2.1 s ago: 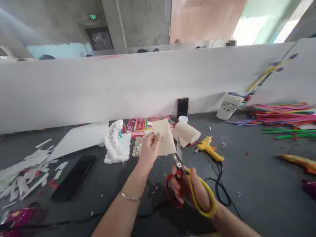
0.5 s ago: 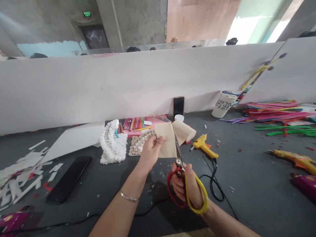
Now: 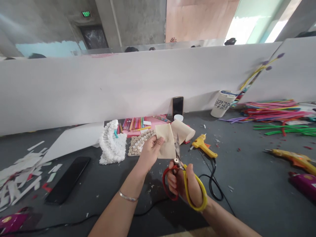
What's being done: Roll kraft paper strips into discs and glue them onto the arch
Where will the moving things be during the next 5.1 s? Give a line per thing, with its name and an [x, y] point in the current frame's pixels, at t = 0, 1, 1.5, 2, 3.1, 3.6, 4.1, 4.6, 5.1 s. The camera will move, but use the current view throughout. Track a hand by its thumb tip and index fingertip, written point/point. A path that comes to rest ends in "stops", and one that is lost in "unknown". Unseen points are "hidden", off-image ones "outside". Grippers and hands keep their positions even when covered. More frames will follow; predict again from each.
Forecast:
red and yellow handled scissors: [180, 170] [183, 166] [183, 167] [185, 167] [186, 167] [191, 165] [192, 189] [177, 211] [181, 212]
kraft paper strip: [165, 141] [168, 144] [171, 148] [172, 147] [171, 147] [170, 147] [165, 144] [165, 164] [164, 171]
left hand: [165, 137]/[167, 138] [168, 140]/[170, 139] [172, 143]/[171, 147] [173, 143]/[174, 145] [173, 144]/[172, 147] [171, 144]/[170, 147] [166, 142]/[163, 145] [167, 161]/[167, 161] [155, 159]/[164, 160]
right hand: [191, 163]/[171, 169] [188, 159]/[181, 169] [187, 157]/[182, 168] [189, 158]/[182, 171] [190, 157]/[182, 162] [198, 154]/[188, 172] [195, 200]/[194, 188] [194, 211]/[180, 202] [167, 162]/[169, 166]

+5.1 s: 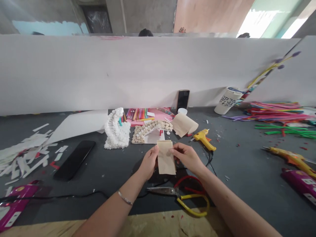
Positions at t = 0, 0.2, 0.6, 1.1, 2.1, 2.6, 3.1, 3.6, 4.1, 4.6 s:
kraft paper strip: [166, 157] [166, 157] [169, 156] [165, 156] [156, 151] [165, 159] [159, 161] [159, 162] stops
kraft paper strip: hidden hidden hidden [167, 155] [181, 137] stops
left hand: [159, 146]/[166, 148] [162, 148]/[165, 151] [163, 149]/[161, 154] [164, 150]/[160, 154] [155, 143]/[152, 146] [160, 159]/[160, 163] [150, 166]/[151, 167] [149, 164]/[147, 169] [148, 163]/[145, 169] [148, 163]/[144, 169]
right hand: [169, 150]/[171, 153] [170, 150]/[169, 151] [173, 148]/[173, 152] [171, 149]/[172, 149] [188, 141]/[188, 135] [168, 158]/[166, 159] [169, 162]/[169, 164] [170, 168]/[169, 164] [169, 161]/[173, 165] [169, 162]/[176, 165]

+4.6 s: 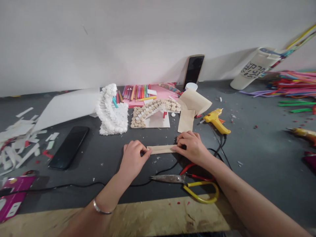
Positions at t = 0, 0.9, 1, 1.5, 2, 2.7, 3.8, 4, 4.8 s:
left hand: [150, 150]/[145, 156] [155, 154]/[153, 154] [155, 152]/[153, 154] [155, 150]/[154, 148] [151, 155]/[152, 157] [158, 154]/[158, 153] [148, 153]/[147, 157] [148, 152]/[147, 157] [147, 152]/[152, 153]
right hand: [172, 147]/[181, 151] [173, 149]/[174, 151] [173, 148]/[174, 151] [173, 145]/[175, 148] [174, 150]/[176, 153] [171, 151]/[174, 153] [174, 148]/[175, 151] [174, 148]/[176, 150] [173, 146]/[173, 147]

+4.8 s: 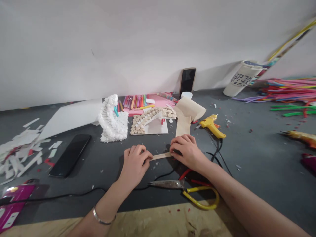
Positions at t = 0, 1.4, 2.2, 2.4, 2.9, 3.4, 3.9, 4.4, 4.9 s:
kraft paper strip: [161, 156] [161, 161] [156, 158] [156, 158] [156, 157] [158, 158] [157, 158] [157, 157] [166, 137]
left hand: [147, 157]/[151, 158] [150, 159]/[150, 163] [149, 158]/[148, 160] [148, 158]/[148, 160] [148, 156]/[147, 158] [147, 157]/[148, 159] [144, 162]/[147, 161] [149, 157]/[147, 157] [155, 138]/[156, 138]
right hand: [172, 150]/[172, 152] [173, 158]/[173, 162] [164, 155]/[164, 158] [165, 156]/[167, 158] [165, 153]/[165, 156] [169, 157]/[167, 159] [171, 161]/[167, 159] [168, 155]/[168, 155] [179, 137]/[173, 136]

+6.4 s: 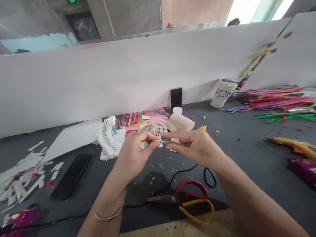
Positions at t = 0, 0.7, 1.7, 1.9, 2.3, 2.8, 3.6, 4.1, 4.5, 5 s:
kraft paper strip: [163, 142] [164, 140] [161, 134] [162, 133] [162, 134] [169, 138] [170, 148] [172, 153] [173, 139] [170, 142]
left hand: [159, 140]/[159, 144] [157, 138]/[160, 141] [157, 133]/[159, 133] [159, 133]/[160, 131] [161, 133]/[159, 134] [167, 138]/[164, 141] [174, 151]/[165, 152] [176, 154]/[166, 154] [172, 142]/[169, 139] [169, 142]/[167, 141]
right hand: [166, 145]/[162, 137] [173, 145]/[162, 141] [172, 141]/[160, 135] [171, 140]/[159, 134] [173, 140]/[162, 137] [174, 137]/[169, 136] [174, 145]/[169, 146] [176, 148]/[172, 151] [182, 137]/[180, 142] [177, 140]/[176, 140]

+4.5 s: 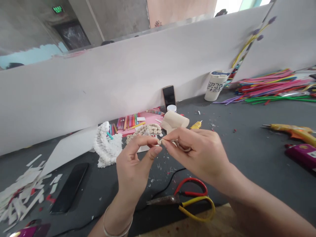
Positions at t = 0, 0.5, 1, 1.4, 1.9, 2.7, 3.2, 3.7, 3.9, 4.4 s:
kraft paper strip: [160, 142] [158, 146] [160, 154] [161, 146] [161, 142] [163, 146] [158, 142] [160, 148] [159, 146] [158, 148]
left hand: [159, 146]/[156, 142] [156, 145]/[155, 145] [161, 155]/[160, 156] [161, 150]/[165, 142] [158, 147]/[165, 136] [164, 150]/[162, 147] [162, 145]/[162, 138] [164, 151]/[161, 146] [163, 148]/[160, 144] [159, 149]/[159, 147]
right hand: [168, 139]/[168, 144] [164, 142]/[164, 143] [163, 151]/[166, 150] [165, 145]/[169, 146] [165, 141]/[167, 142] [161, 147]/[160, 150] [158, 143]/[159, 144] [161, 148]/[160, 150] [159, 146]/[159, 147] [157, 150]/[155, 150]

